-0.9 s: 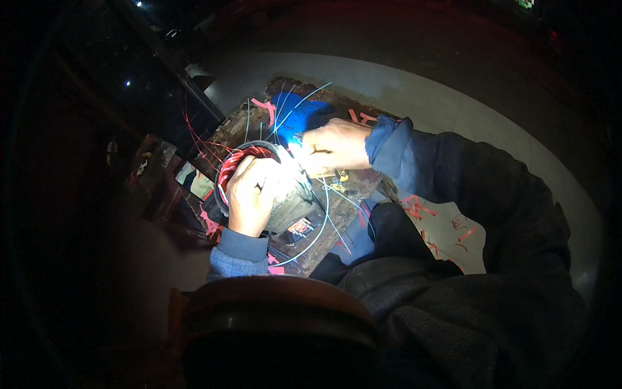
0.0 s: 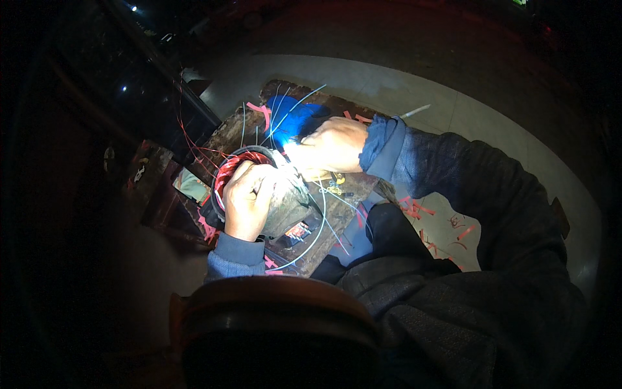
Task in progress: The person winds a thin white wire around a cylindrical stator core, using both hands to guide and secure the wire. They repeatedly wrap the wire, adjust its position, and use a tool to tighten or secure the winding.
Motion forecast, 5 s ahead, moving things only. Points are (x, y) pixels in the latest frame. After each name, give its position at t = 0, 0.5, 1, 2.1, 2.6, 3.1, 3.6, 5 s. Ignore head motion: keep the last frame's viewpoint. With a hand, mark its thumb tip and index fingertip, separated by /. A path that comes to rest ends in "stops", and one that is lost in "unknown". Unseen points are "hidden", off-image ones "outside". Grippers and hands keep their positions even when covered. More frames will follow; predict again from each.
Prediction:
thin white binding wire: (284, 163) (286, 165) (306, 154) (294, 133) (294, 161) (261, 190) (312, 95) (288, 89)
long metal scissors: hidden hidden hidden (257, 271) (257, 271) (257, 271) (285, 259) (339, 138)
left hand: (273, 175)/(271, 175) (270, 178)/(270, 174) (266, 176)/(268, 166) (317, 74)/(321, 80) (304, 83)/(309, 84) (257, 87)/(275, 80) (306, 103)/(306, 92) (289, 86)/(297, 85)
right hand: (303, 165)/(305, 159) (307, 165)/(310, 158) (329, 143)/(326, 139) (454, 211)/(440, 206) (406, 354)/(391, 353) (347, 308)/(340, 302) (297, 271)/(292, 264) (379, 204)/(381, 162)

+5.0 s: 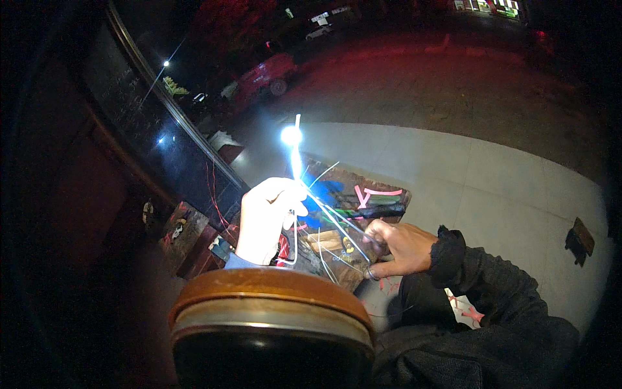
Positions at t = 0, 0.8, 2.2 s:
thin white binding wire: (295, 194) (288, 231) (295, 246)
left hand: (296, 193)/(301, 191) (287, 206)/(290, 199) (285, 214)/(292, 215)

